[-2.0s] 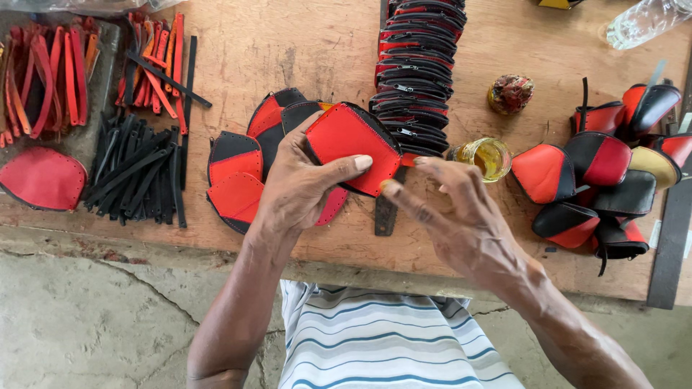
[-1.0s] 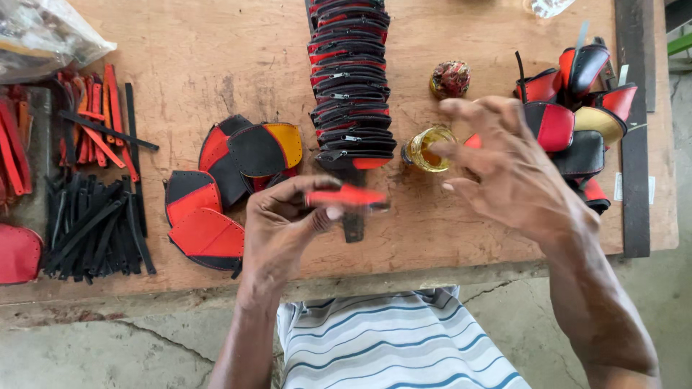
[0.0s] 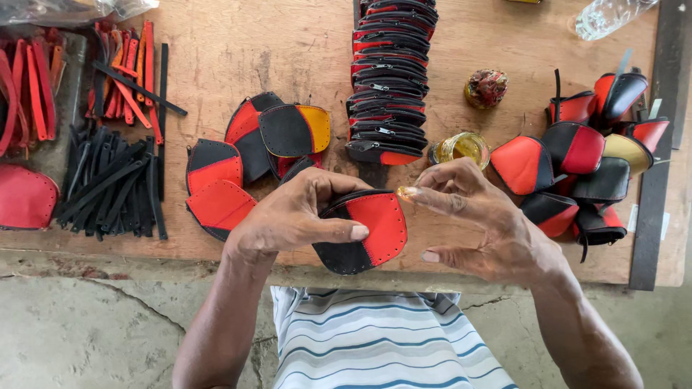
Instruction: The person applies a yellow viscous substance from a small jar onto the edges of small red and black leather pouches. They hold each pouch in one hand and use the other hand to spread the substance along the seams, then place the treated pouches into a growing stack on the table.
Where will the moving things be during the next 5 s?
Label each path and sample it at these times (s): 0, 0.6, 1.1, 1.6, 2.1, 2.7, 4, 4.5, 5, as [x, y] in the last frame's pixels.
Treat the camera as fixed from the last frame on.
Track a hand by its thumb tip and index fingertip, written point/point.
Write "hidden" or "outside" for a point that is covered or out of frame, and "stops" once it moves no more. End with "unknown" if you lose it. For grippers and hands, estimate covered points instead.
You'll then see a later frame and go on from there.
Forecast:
red and black leather pouch: [363, 231] [361, 225] [360, 218] [360, 205] [360, 202] [346, 188] [337, 161] [335, 156] [333, 155]
left hand: [366, 237]/[384, 207] [365, 231]/[381, 203] [364, 223]/[375, 195] [358, 209]/[356, 175] [358, 205]/[347, 166] [348, 195]/[326, 159] [340, 164]/[329, 132] [339, 160]/[327, 126] [337, 157]/[325, 129]
right hand: [426, 263]/[411, 197] [428, 270]/[413, 222] [421, 272]/[400, 196] [419, 265]/[403, 194] [415, 256]/[407, 181] [411, 254]/[391, 202] [405, 221]/[388, 191] [405, 220]/[377, 197] [394, 232]/[361, 211]

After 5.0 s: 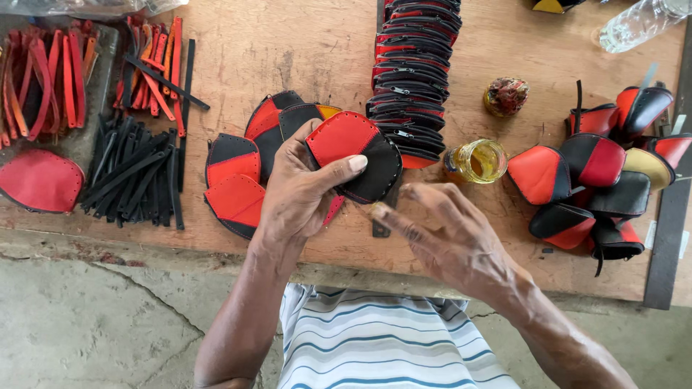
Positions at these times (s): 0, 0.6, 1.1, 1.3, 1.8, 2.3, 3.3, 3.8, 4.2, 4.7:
red and black leather pouch: [355, 157] [404, 203] [432, 174] [433, 169] [429, 168] [424, 165] [408, 171] stops
yellow and black leather pouch: [306, 115] [306, 115] [306, 115] [306, 115] [306, 115] [306, 115] [307, 150] [381, 222] [389, 217] [389, 241]
left hand: [359, 159]/[348, 131] [394, 208]/[405, 192] [426, 181]/[432, 166] [425, 178]/[432, 163] [424, 175]/[431, 162] [422, 181]/[429, 153] [317, 159]/[301, 129] [381, 220]/[385, 199] [392, 212]/[396, 195] [390, 238]/[401, 226]
right hand: [410, 236]/[380, 213] [478, 221]/[484, 195] [498, 209]/[508, 185] [499, 207]/[510, 183] [493, 211]/[503, 185] [490, 212]/[500, 187] [485, 211]/[492, 170] [477, 210]/[473, 166] [498, 215]/[507, 179] [444, 299]/[449, 209]

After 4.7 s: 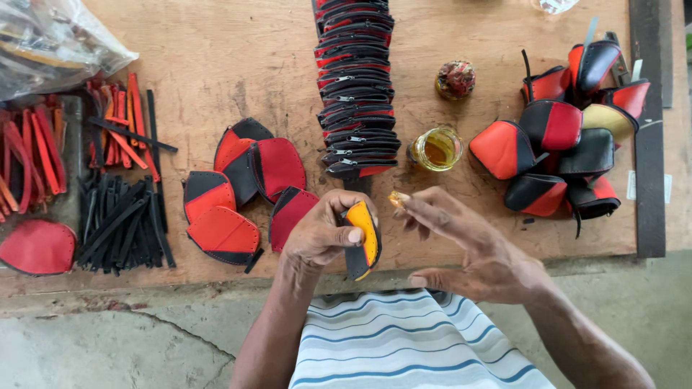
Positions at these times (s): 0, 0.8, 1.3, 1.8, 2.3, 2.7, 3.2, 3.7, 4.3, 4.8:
yellow and black leather pouch: [362, 239] [353, 248] [346, 234] [340, 235] [334, 247] [332, 204] [382, 215] [393, 208] [397, 199] [394, 199]
left hand: [358, 236]/[372, 222] [344, 249]/[360, 237] [342, 228]/[356, 214] [335, 231]/[353, 219] [330, 242]/[355, 226] [328, 193]/[344, 187] [372, 211]/[368, 192] [379, 218]/[386, 193] [381, 215]/[388, 181] [382, 214]/[388, 178]
right hand: [412, 287]/[399, 199] [400, 300]/[379, 256] [399, 271]/[369, 258] [411, 273]/[358, 272] [382, 242]/[344, 209] [387, 250]/[337, 232] [455, 197]/[449, 151] [469, 185]/[460, 145] [472, 270]/[462, 166] [437, 255]/[435, 179]

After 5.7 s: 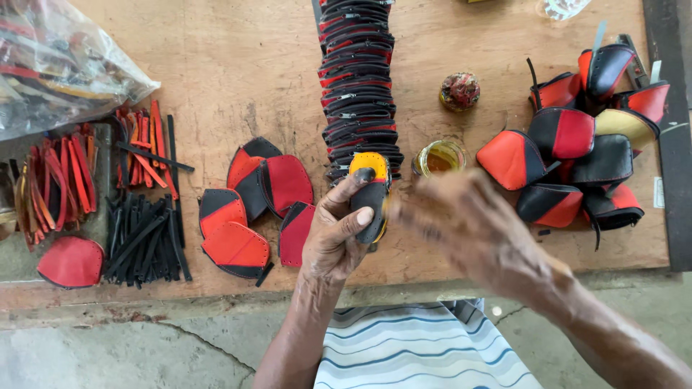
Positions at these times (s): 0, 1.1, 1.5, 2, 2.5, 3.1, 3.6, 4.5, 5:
yellow and black leather pouch: [369, 196] [363, 188] [371, 205] [366, 202] [366, 204] [354, 186] [351, 182] [357, 185] [358, 184]
left hand: [368, 215]/[366, 175] [353, 203]/[357, 161] [367, 222]/[377, 176] [361, 214]/[373, 190] [363, 211]/[375, 184] [350, 191]/[361, 174] [347, 184]/[362, 165] [349, 189]/[364, 173] [346, 196]/[361, 167]
right hand: [444, 243]/[395, 215] [407, 255]/[393, 215] [455, 196]/[440, 155] [472, 207]/[474, 174] [429, 289]/[397, 184] [415, 258]/[377, 219] [418, 211]/[372, 195] [423, 202]/[379, 178] [413, 220]/[371, 208]

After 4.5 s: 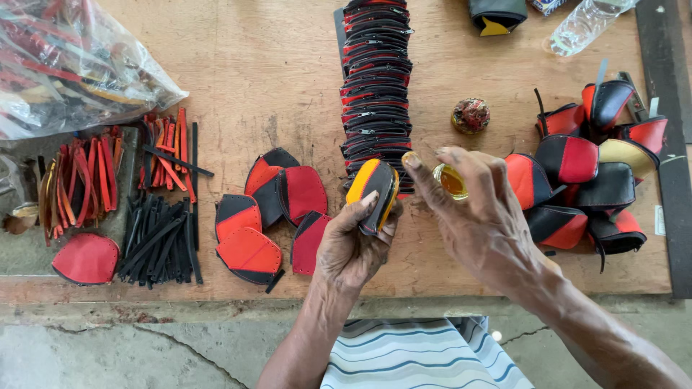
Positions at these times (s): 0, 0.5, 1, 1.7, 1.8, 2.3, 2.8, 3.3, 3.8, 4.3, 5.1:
yellow and black leather pouch: [373, 194] [375, 193] [361, 244] [358, 260] [358, 260] [359, 259] [360, 258] [359, 254] [357, 237] [356, 228] [355, 216]
left hand: [366, 198]/[379, 185] [364, 204]/[378, 178] [361, 237]/[375, 222] [363, 254]/[380, 242] [364, 255]/[380, 241] [363, 252]/[382, 240] [365, 252]/[382, 238] [363, 247]/[380, 232] [352, 232]/[370, 209] [354, 228]/[357, 199] [349, 216]/[346, 188]
right hand: [436, 212]/[399, 185] [426, 229]/[392, 212] [439, 244]/[426, 204] [435, 237]/[399, 222] [448, 239]/[401, 224] [452, 229]/[406, 222] [449, 231]/[403, 223] [429, 234]/[399, 215] [459, 240]/[402, 221] [449, 230]/[399, 220] [435, 254]/[394, 246]

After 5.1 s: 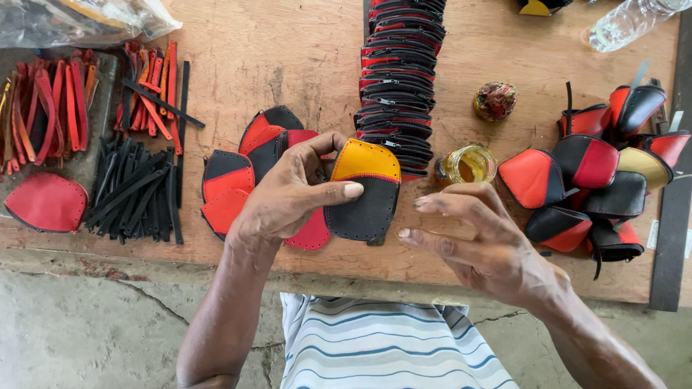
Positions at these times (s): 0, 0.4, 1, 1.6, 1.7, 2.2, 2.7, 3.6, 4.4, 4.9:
yellow and black leather pouch: [363, 190] [366, 190] [363, 178] [360, 166] [359, 164] [355, 159] [356, 156] [375, 185] [379, 224] [376, 230]
left hand: [358, 190]/[357, 157] [360, 190]/[359, 157] [357, 178]/[350, 144] [356, 171]/[353, 121] [354, 169]/[350, 121] [355, 164]/[347, 116] [353, 163]/[345, 115] [357, 193]/[356, 178] [376, 221]/[390, 194] [375, 227]/[393, 201]
right hand: [439, 240]/[405, 229] [443, 225]/[407, 207] [463, 228]/[405, 195] [447, 206]/[414, 179] [456, 209]/[412, 181] [438, 214]/[404, 192] [425, 238]/[394, 221] [487, 211]/[483, 170] [463, 274]/[465, 204] [442, 275]/[432, 209]

